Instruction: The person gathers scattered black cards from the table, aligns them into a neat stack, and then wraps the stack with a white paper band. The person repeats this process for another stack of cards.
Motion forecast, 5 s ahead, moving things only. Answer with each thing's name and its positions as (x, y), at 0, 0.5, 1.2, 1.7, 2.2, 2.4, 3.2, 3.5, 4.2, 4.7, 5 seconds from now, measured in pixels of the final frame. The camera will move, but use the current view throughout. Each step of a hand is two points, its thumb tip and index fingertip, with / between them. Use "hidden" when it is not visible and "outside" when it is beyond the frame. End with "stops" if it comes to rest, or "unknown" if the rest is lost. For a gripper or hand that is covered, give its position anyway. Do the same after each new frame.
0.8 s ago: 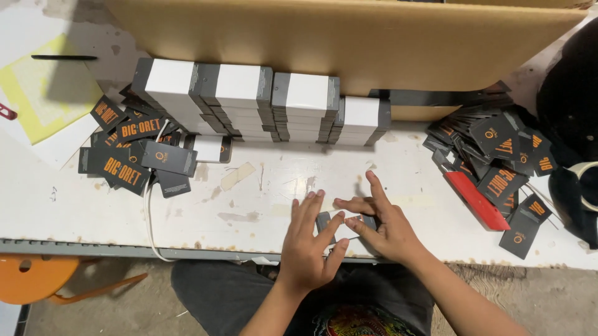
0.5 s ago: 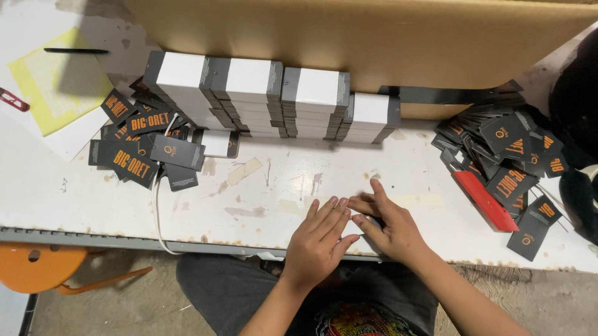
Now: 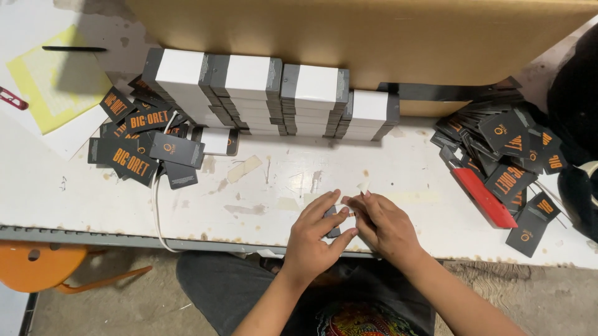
left hand: (355, 230)/(351, 212) (353, 226)/(349, 212) (352, 221)/(354, 202) (338, 214)/(347, 200) (340, 214)/(346, 206) (347, 217)/(347, 203) (352, 226)/(348, 204) (351, 224)/(349, 207) (346, 219)/(347, 210) stops
right hand: (355, 215)/(366, 196) (369, 204)/(370, 190) (356, 222)/(371, 170) (371, 184)/(360, 156) (347, 241)/(372, 184) (351, 237)/(373, 192) (350, 227)/(379, 181) (351, 222)/(378, 179) (351, 215)/(371, 188) (394, 202)/(390, 167) (366, 212)/(363, 175)

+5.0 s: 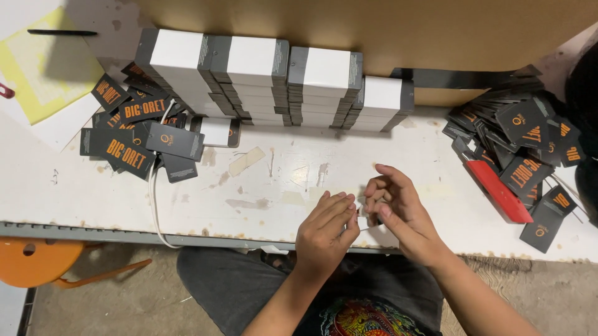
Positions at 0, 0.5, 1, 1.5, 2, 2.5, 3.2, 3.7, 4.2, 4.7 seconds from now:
stack of black cards with white paper band: (357, 217) (359, 215) (359, 215) (358, 216) (359, 214) (362, 216) (370, 236) (371, 236) stops
left hand: (353, 213)/(354, 208) (351, 213)/(355, 210) (354, 213)/(355, 210) (351, 211)/(354, 209) (353, 213)/(356, 200) (352, 215)/(360, 206) (354, 244)/(359, 223) (342, 210)/(336, 182) (338, 209)/(339, 179) (317, 198)/(324, 161)
right hand: (381, 209)/(377, 168) (389, 210)/(386, 177) (380, 203)/(380, 176) (388, 211)/(376, 191) (374, 226)/(359, 208) (394, 225)/(374, 214) (373, 247)/(382, 204) (393, 209)/(396, 178) (394, 211)/(381, 183) (447, 188)/(399, 160)

